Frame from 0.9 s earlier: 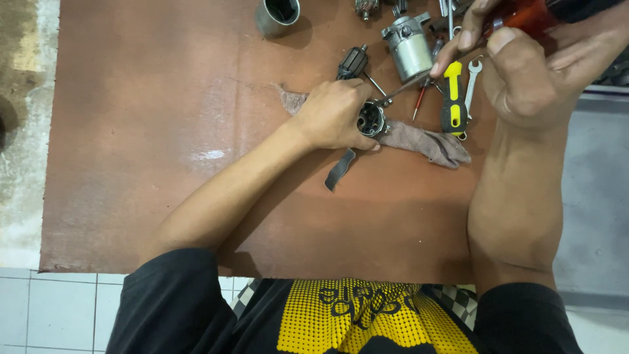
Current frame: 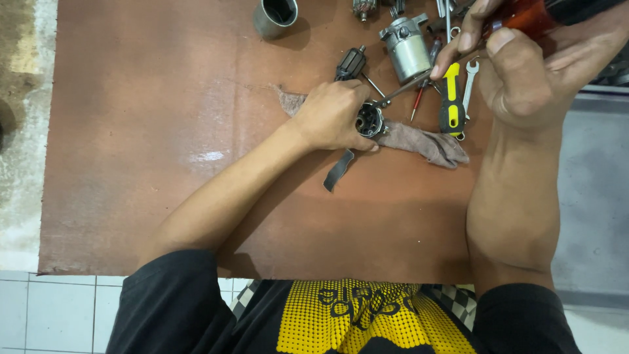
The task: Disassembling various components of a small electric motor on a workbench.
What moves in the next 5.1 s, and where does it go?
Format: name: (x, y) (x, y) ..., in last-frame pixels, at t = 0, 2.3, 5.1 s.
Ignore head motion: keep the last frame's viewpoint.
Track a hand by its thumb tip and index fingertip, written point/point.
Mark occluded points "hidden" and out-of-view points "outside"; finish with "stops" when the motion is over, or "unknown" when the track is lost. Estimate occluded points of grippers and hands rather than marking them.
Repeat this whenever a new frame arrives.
left hand: (370, 147)/(354, 110) (371, 131)/(351, 107) (371, 135)/(353, 111)

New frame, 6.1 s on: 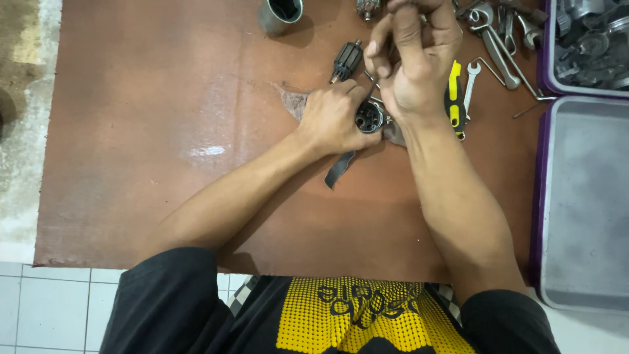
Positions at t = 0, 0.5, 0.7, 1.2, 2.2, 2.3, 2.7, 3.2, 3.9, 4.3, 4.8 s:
red-handled screwdriver: (385, 57) (387, 46) (390, 41) (387, 52) (433, 48) (436, 48) (447, 48) (448, 51) (455, 59) (447, 58) (445, 61)
left hand: (376, 130)/(358, 101) (376, 131)/(356, 104) (376, 131)/(357, 103) (377, 132)/(358, 103) (379, 130)/(362, 106) (379, 131)/(361, 106) (385, 138)/(372, 89) (392, 125)/(386, 103) (337, 76)/(342, 66) (337, 92)/(343, 88) (329, 95)/(341, 70)
right hand: (403, 11)/(396, 9) (399, 18)/outside (408, 14)/(389, 14) (395, 19)/(388, 14) (475, 3)/outside outside outside outside/(485, 2) outside/(504, 5) outside/(488, 9) outside/(492, 4)

